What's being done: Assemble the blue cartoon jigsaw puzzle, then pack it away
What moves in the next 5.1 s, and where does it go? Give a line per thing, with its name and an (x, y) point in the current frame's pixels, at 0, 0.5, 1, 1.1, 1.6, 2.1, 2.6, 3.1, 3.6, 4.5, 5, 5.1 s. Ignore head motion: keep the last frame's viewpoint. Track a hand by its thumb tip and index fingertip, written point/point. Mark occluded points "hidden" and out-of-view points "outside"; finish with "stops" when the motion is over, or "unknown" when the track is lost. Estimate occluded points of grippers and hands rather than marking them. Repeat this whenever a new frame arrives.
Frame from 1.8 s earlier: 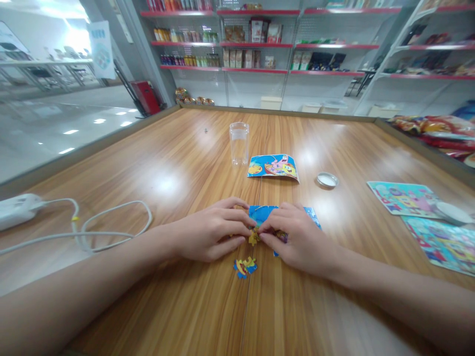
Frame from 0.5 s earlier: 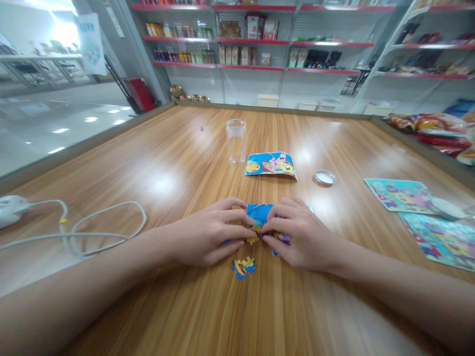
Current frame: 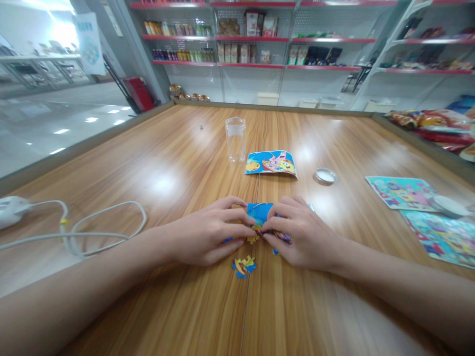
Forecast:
yellow inner puzzle piece: hidden (230, 230) (231, 230) (231, 231) (254, 226) (264, 231) (263, 232) (264, 232) (265, 233) (267, 232) (265, 235) (263, 235)
left hand: (242, 242)/(260, 240) (223, 228)/(256, 226) (230, 228)/(233, 223) (229, 232)/(228, 231) (249, 223)/(246, 225) (246, 235)/(262, 227) stops
right hand: (267, 235)/(265, 234) (266, 242)/(266, 240) (270, 232)/(274, 239) (272, 225)/(276, 233) (263, 227)/(262, 222) (270, 227)/(266, 230) (273, 237)/(273, 236) (270, 236)/(271, 234) (263, 244)/(265, 230) (279, 229)/(271, 229) (273, 240)/(275, 239) (271, 242)/(270, 237)

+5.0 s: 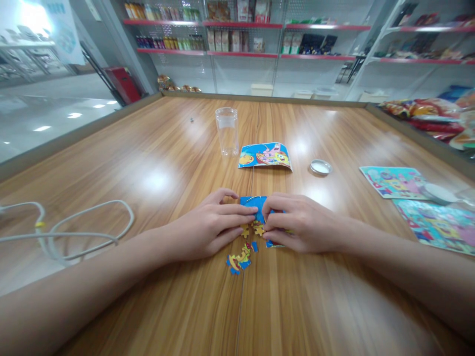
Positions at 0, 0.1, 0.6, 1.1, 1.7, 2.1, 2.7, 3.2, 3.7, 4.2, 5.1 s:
yellow and red puzzle piece: (246, 251) (246, 251) (246, 251) (246, 251) (246, 251) (246, 251) (246, 251) (246, 251) (245, 248) (249, 244) (271, 201)
left hand: (240, 230)/(261, 220) (240, 230)/(258, 223) (240, 230)/(259, 210) (241, 231)/(257, 212) (241, 233)/(245, 231) (243, 234)/(246, 233) (242, 234)/(249, 230) (217, 249)/(214, 232) (215, 239)/(220, 242) (234, 273)/(237, 261) (233, 280)/(261, 214)
right hand: (268, 234)/(270, 233) (266, 236)/(265, 231) (261, 236)/(264, 231) (264, 233)/(260, 233) (258, 238)/(263, 232) (253, 232)/(259, 227) (265, 232)/(262, 238) (273, 211)/(266, 214) (259, 247)/(249, 243) (264, 242)/(256, 247) (272, 205)/(267, 200)

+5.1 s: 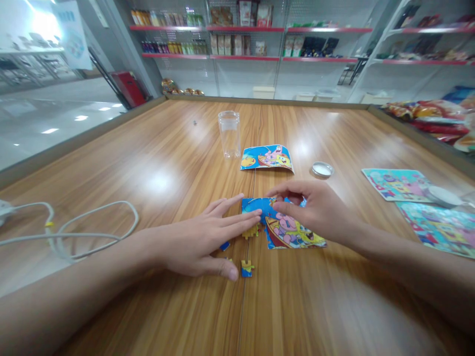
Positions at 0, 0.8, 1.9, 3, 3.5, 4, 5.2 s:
yellow and red puzzle piece: (272, 204) (263, 233) (259, 245) (253, 244) (248, 242) (249, 241) (254, 241)
small blue edge puzzle piece: hidden hidden (262, 254) (248, 253) (248, 251) (249, 250) (253, 248)
left hand: (234, 282)/(262, 217) (233, 284)/(259, 229) (231, 282)/(259, 227) (235, 278)/(257, 238) (236, 276)/(256, 240) (237, 275)/(255, 240) (237, 269)/(258, 228)
right hand: (274, 207)/(269, 203) (270, 239)/(266, 233) (265, 262)/(264, 245) (255, 254)/(260, 250) (253, 248)/(257, 245) (258, 246)/(257, 249) (259, 247)/(259, 238)

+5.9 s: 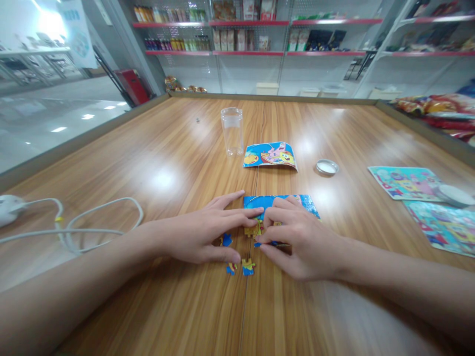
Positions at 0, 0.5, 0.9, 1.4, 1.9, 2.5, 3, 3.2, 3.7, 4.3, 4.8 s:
yellow and blue corner puzzle piece: (248, 267) (248, 266) (255, 269) (256, 265) (256, 265) (256, 258) (256, 256) (256, 257) (255, 261) (252, 269) (248, 240)
mostly blue puzzle piece: (226, 240) (226, 240) (226, 240) (228, 238) (234, 245) (236, 240) stops
left hand: (238, 266)/(263, 227) (240, 251)/(258, 235) (230, 227)/(245, 228) (224, 240)/(223, 238) (233, 247)/(230, 242) (237, 255)/(254, 247) (250, 268)/(257, 250) (260, 267)/(257, 256) (255, 273)/(243, 278) (253, 273)/(246, 267) (248, 250)/(253, 240)
right hand: (268, 245)/(270, 251) (251, 280)/(250, 260) (260, 274)/(261, 266) (271, 209)/(276, 220) (266, 231)/(265, 234) (265, 264)/(269, 265) (271, 246)/(270, 251) (278, 239)/(270, 242) (280, 247)/(272, 253) (281, 240)/(266, 242) (281, 242)/(266, 243)

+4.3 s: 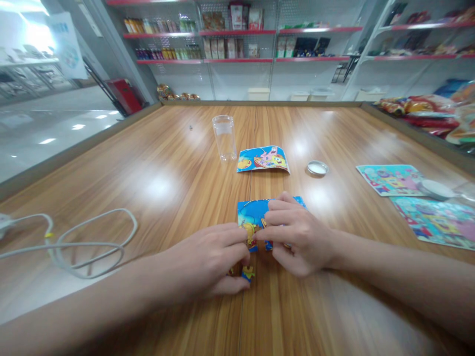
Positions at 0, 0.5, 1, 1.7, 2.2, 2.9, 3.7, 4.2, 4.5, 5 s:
yellow and blue corner puzzle piece: (248, 273) (243, 244) stops
mostly blue puzzle piece: (232, 245) (232, 245) hidden hidden (232, 243) (229, 249) (227, 249) (231, 250) (236, 265) (244, 267)
blue puzzle piece with yellow arc: (227, 270) (227, 270) (227, 270) (227, 270) (227, 270) (227, 270) (227, 270) (258, 291) stops
left hand: (249, 277)/(242, 272) (244, 254)/(248, 244) (250, 251)/(239, 254) (249, 247)/(240, 256) (227, 249)/(232, 240) (228, 253)/(226, 252) (219, 241)/(237, 253) (226, 251)/(225, 252) (231, 265)/(238, 271) (240, 249)/(256, 244)
right hand: (276, 242)/(261, 245) (276, 244)/(261, 246) (274, 253)/(265, 259) (274, 254)/(260, 260) (276, 248)/(262, 252) (276, 227)/(267, 231) (260, 255)/(244, 255) (269, 295)/(274, 291) (255, 260)/(261, 248) (248, 269)/(258, 270)

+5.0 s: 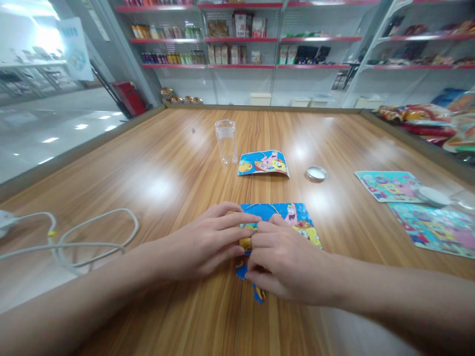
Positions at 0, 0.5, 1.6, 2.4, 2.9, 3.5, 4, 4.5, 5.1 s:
mostly blue puzzle piece: (243, 270) (245, 268) (270, 263) (259, 246) (257, 247) (259, 247) (263, 247) (261, 247) (259, 246)
blue puzzle piece with yellow arc: (259, 294) (259, 294) (259, 294) (259, 294) (259, 294) (259, 294) (259, 294) (260, 295) (262, 215)
left hand: (239, 251)/(255, 247) (237, 244)/(257, 237) (239, 247)/(258, 235) (239, 248)/(260, 234) (239, 247)/(258, 237) (238, 247)/(257, 237) (244, 257)/(265, 256) (243, 239)/(259, 215) (245, 243)/(260, 219)
right hand: (247, 271)/(257, 273) (248, 272)/(253, 268) (275, 264)/(273, 262) (265, 246)/(259, 242) (264, 249)/(274, 262) (287, 252)/(279, 263) (287, 246)/(280, 258) (267, 297)/(269, 291) (260, 217)/(260, 218)

